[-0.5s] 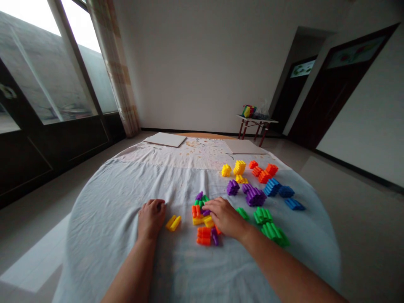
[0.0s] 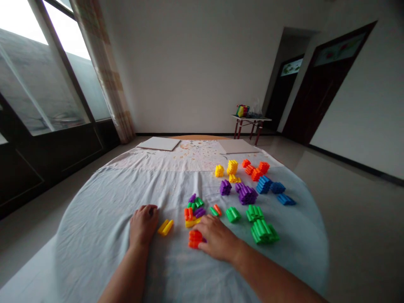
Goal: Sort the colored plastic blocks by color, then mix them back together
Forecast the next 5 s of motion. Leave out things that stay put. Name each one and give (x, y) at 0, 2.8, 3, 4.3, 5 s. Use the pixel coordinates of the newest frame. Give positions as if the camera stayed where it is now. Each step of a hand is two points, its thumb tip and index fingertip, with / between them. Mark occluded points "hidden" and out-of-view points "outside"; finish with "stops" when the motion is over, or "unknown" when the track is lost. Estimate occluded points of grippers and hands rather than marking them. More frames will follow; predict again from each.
orange block bundle: (196, 239) hidden (250, 168) stops
pair of orange blocks: (209, 229) (209, 229) (209, 229) (209, 232) (196, 228)
left hand: (155, 209)/(157, 209) (152, 208)/(154, 209) (154, 208)/(155, 210) (152, 208)/(154, 206) (129, 215)/(123, 210)
right hand: (198, 243)/(192, 233) (246, 158)/(236, 156) (224, 177)/(214, 174) (208, 255)/(206, 221) (189, 238)/(192, 216)

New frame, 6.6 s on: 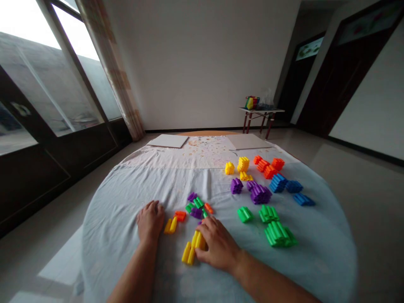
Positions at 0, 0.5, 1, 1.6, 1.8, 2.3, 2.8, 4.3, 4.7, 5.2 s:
yellow block bundle: (199, 241) (209, 209) (218, 197) hidden hidden hidden (243, 161) stops
pair of yellow blocks: (189, 253) (198, 212) (195, 208) (195, 208) (195, 208) (195, 208) (193, 208) (185, 230) (183, 241) (240, 169)
left hand: (159, 206)/(159, 203) (203, 216)/(202, 208) (171, 193)/(169, 190) (159, 202)/(161, 200) (160, 202)/(162, 201) stops
right hand: (197, 250)/(196, 232) (209, 216)/(210, 202) (219, 203)/(221, 188) (234, 165)/(229, 161) (234, 165)/(227, 160) (233, 161)/(227, 157) (192, 208)/(188, 201) (187, 237)/(182, 225) (178, 254)/(184, 238) (244, 175)/(234, 162)

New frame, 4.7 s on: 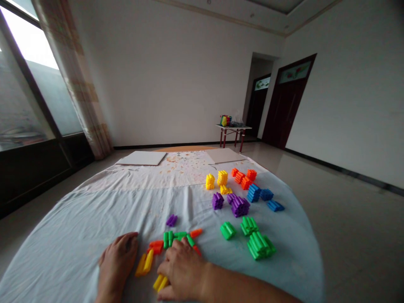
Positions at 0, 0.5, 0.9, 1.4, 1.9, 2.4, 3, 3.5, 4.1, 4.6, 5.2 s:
pair of long yellow blocks: (145, 263) (145, 263) (145, 263) (145, 263) (145, 263) (156, 268) (158, 278) (191, 220) (192, 212) (210, 175) (210, 176)
pair of yellow blocks: (161, 283) (221, 184) (229, 187) stops
right hand: outside/(163, 277) (224, 190)/(215, 177) (233, 190)/(226, 187) (232, 185)/(225, 181) (181, 237)/(171, 235) (153, 272)/(155, 268) (154, 297)/(154, 273) (197, 222)/(187, 219) (195, 216)/(189, 206) (215, 177)/(208, 170) (212, 174)/(207, 167)

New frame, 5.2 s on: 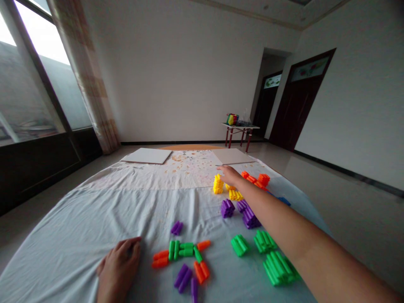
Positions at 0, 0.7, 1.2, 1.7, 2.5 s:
pair of orange blocks: (201, 271) (202, 268) (203, 268) (199, 257) (202, 261)
single orange block: (203, 245) (202, 250) (201, 254) hidden hidden
single green block: (198, 254) (198, 254) (198, 254) (189, 253) (192, 242)
left hand: (136, 242)/(141, 239) (138, 245)/(142, 240) (141, 241)/(145, 236) (192, 257)/(198, 250) (133, 240)/(135, 235)
right hand: (222, 176)/(216, 169) (195, 301)/(188, 254) (204, 279)/(204, 267) (199, 266)/(196, 251) (201, 273)/(199, 257)

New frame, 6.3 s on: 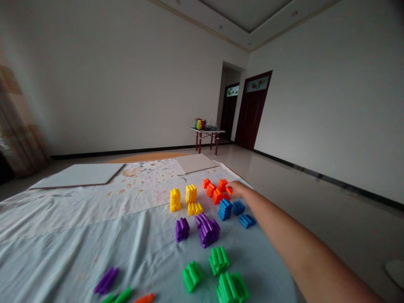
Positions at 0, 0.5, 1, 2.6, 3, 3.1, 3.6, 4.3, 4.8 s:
pair of orange blocks: outside outside outside (234, 188) (228, 190) (228, 191) (228, 195) (226, 205) (226, 205)

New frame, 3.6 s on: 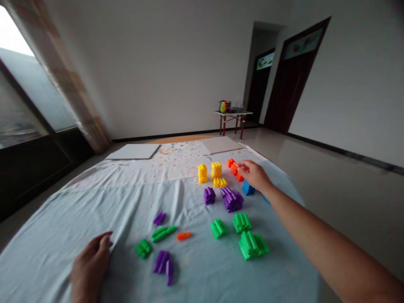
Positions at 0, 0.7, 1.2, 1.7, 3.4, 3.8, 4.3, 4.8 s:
pair of green blocks: (159, 234) (159, 236) (163, 242) (164, 244) (260, 239) (261, 241) (262, 245) (262, 245)
green block bundle: (144, 248) (144, 248) (144, 248) (144, 248) (144, 248) (144, 248) (145, 248) (184, 248)
right hand: (238, 170)/(235, 166) (161, 243)/(157, 233) (166, 249)/(167, 245) (174, 232)/(171, 232) (262, 247)/(263, 231) (255, 249)/(252, 234) (138, 264)/(145, 247) (185, 259)/(173, 249)

